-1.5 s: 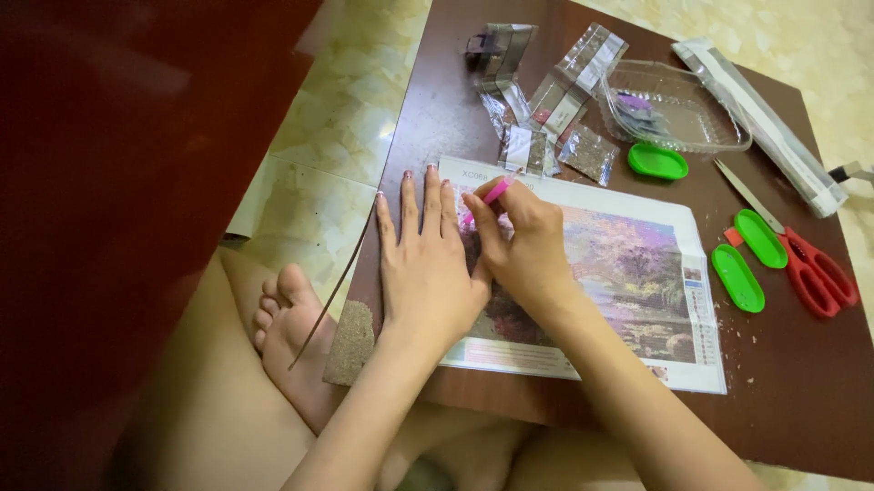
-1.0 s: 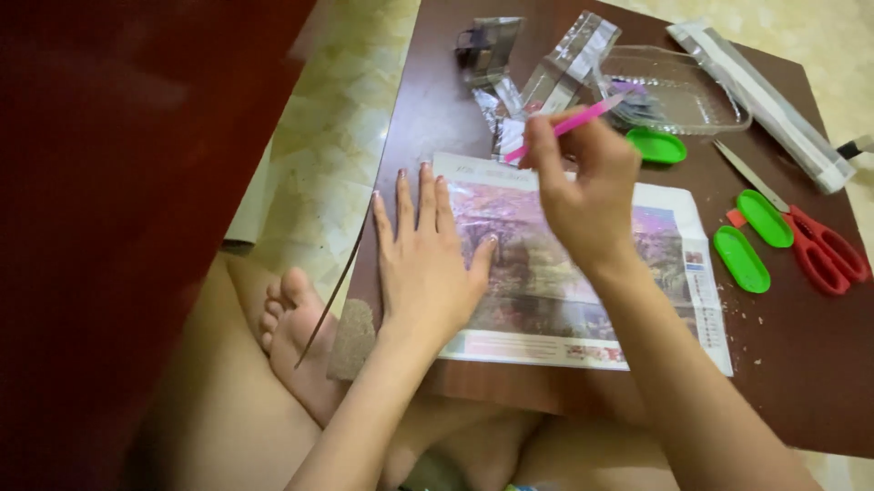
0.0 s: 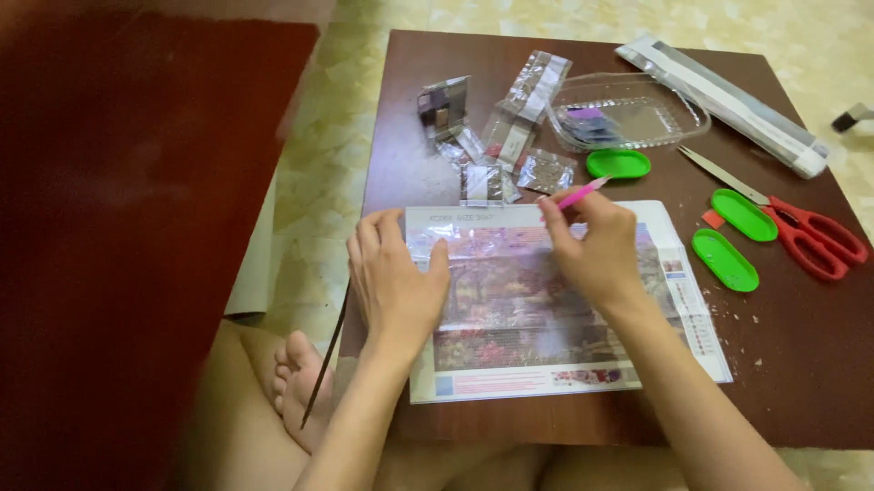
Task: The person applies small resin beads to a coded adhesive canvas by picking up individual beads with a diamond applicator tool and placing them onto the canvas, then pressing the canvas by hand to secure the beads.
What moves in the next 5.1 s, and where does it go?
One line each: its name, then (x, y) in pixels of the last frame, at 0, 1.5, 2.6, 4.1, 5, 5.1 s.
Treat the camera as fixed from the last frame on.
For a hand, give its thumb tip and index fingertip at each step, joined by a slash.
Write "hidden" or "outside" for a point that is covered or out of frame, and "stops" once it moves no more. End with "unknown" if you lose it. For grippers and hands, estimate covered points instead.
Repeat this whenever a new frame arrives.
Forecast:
pink diamond applicator pen: (576, 196) (688, 230) (610, 183) (637, 189) (576, 227) (594, 229)
printed diamond painting canvas: (557, 300) (576, 308) (565, 304) (544, 301) (550, 315) (548, 316)
left hand: (444, 249)/(402, 214) (478, 253)/(472, 227) (486, 222)/(473, 211) (497, 220)/(478, 202) (470, 277)/(451, 261) (472, 269)/(439, 238)
right hand: (541, 203)/(545, 208) (628, 229)/(670, 192) (535, 202)/(547, 180) (543, 202)/(558, 185) (544, 210)/(538, 192) (555, 212)/(544, 194)

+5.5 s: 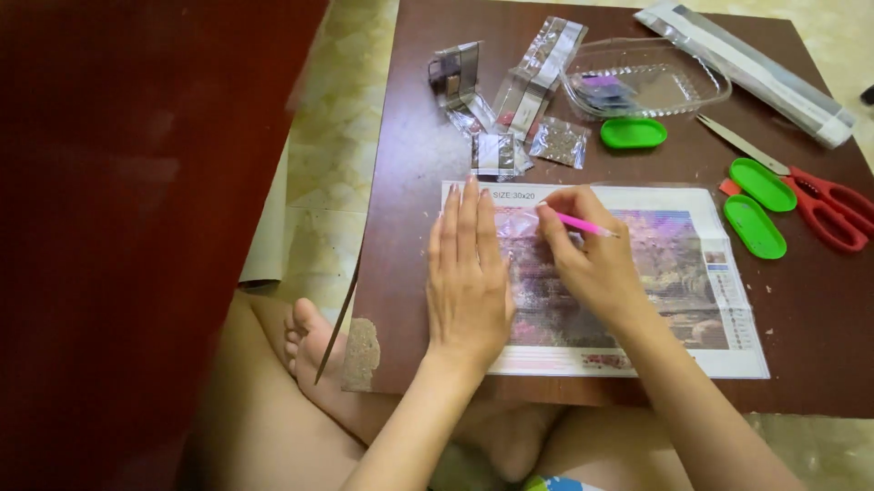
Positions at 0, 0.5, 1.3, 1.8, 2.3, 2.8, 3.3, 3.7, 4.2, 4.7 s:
pink diamond applicator pen: (576, 222) (585, 204) (555, 204) (616, 204) (659, 215) (601, 258) (602, 259) (604, 254) (609, 254) (586, 259)
left hand: (500, 256)/(487, 194) (524, 278)/(491, 226) (522, 278)/(490, 222) (525, 274)/(492, 220) (521, 272)/(490, 214) (589, 295)/(577, 235) (583, 296)/(575, 229) (579, 297)/(557, 225) (582, 299)/(522, 221) (586, 283)/(558, 225)
right hand: (543, 211)/(540, 205) (551, 200)/(544, 209) (538, 203)/(546, 209) (590, 200)/(596, 208) (632, 216)/(631, 216) (605, 228)/(600, 209) (600, 243)/(586, 213) (600, 236)/(588, 208) (615, 238)/(610, 204) (572, 259)/(573, 210)

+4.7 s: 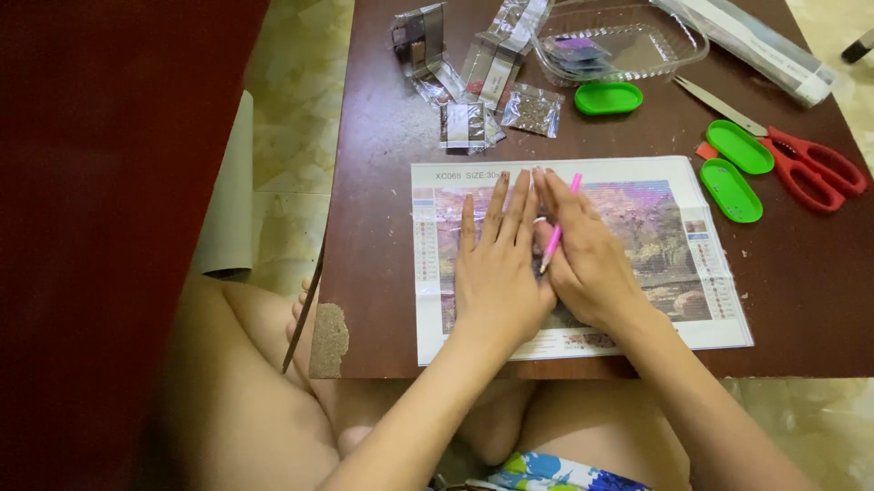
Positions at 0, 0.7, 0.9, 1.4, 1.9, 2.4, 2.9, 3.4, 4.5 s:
pink diamond applicator pen: (559, 226) (561, 208) (567, 203) (569, 201) (574, 200) (575, 197) (569, 189) (565, 187) (551, 196)
left hand: (558, 252)/(533, 192) (543, 247)/(465, 189) (539, 255)/(460, 187) (524, 253)/(472, 183) (538, 242)/(533, 178) (502, 228)/(459, 176) (471, 218)/(453, 169) (463, 223)/(459, 180) (457, 215)/(407, 180)
right hand: (544, 226)/(546, 175) (535, 221)/(564, 163) (537, 223)/(571, 159) (534, 220)/(582, 159) (546, 224)/(589, 151) (537, 208)/(587, 143) (537, 206)/(572, 149) (534, 211)/(566, 154) (526, 219)/(548, 170)

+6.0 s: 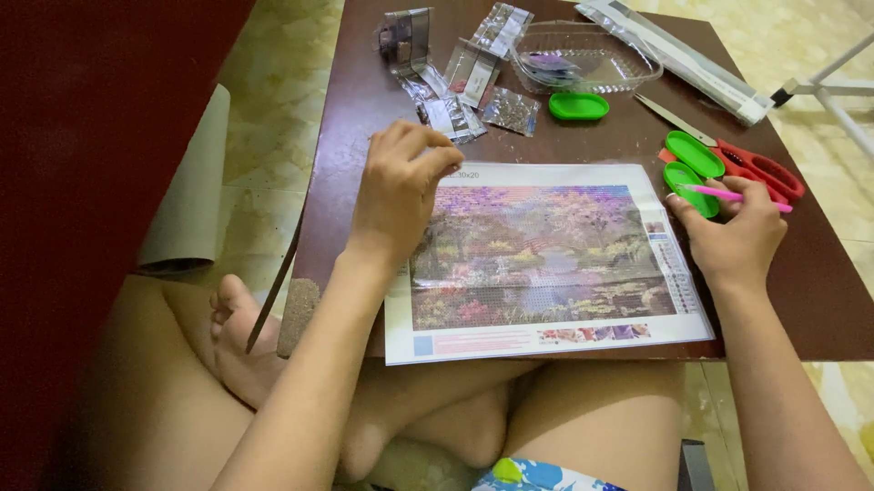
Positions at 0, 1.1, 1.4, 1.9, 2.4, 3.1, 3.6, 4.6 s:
pink diamond applicator pen: (733, 198) (548, 232) (547, 233) (549, 231) (590, 210) (586, 184) (571, 220) (597, 207)
green oval bead tray: (690, 190) (492, 239) (491, 240) (490, 245) stops
left hand: (451, 159)/(460, 158) (440, 248)/(448, 249) (435, 225)/(365, 153) (425, 245)/(385, 148) (423, 248)/(401, 184) (424, 247)/(401, 188) (433, 246)/(401, 190) (426, 224)/(402, 189)
right hand: (676, 202)/(721, 184) (509, 276)/(511, 213) (507, 277)/(510, 212) (514, 281)/(513, 211) (568, 208)/(561, 179) (553, 198)/(533, 205) (533, 224)/(531, 232) (565, 202)/(554, 219)

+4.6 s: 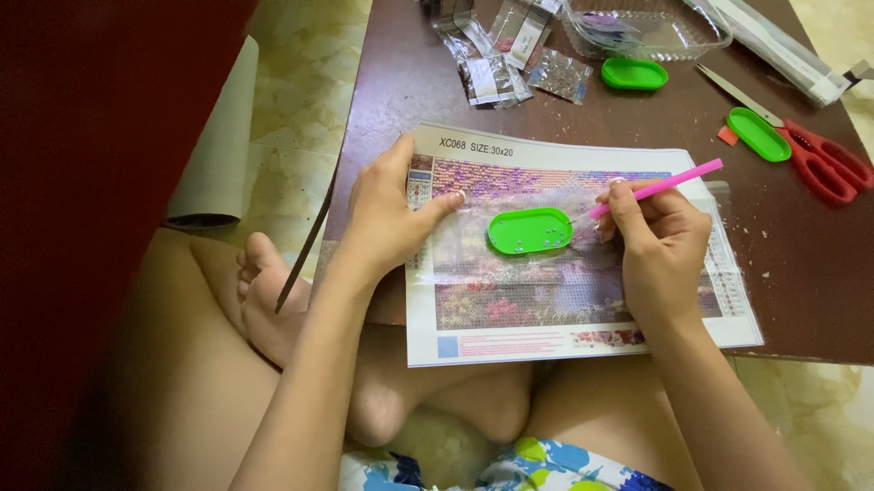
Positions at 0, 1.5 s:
left hand: (460, 201)/(437, 163) (458, 222)/(436, 164)

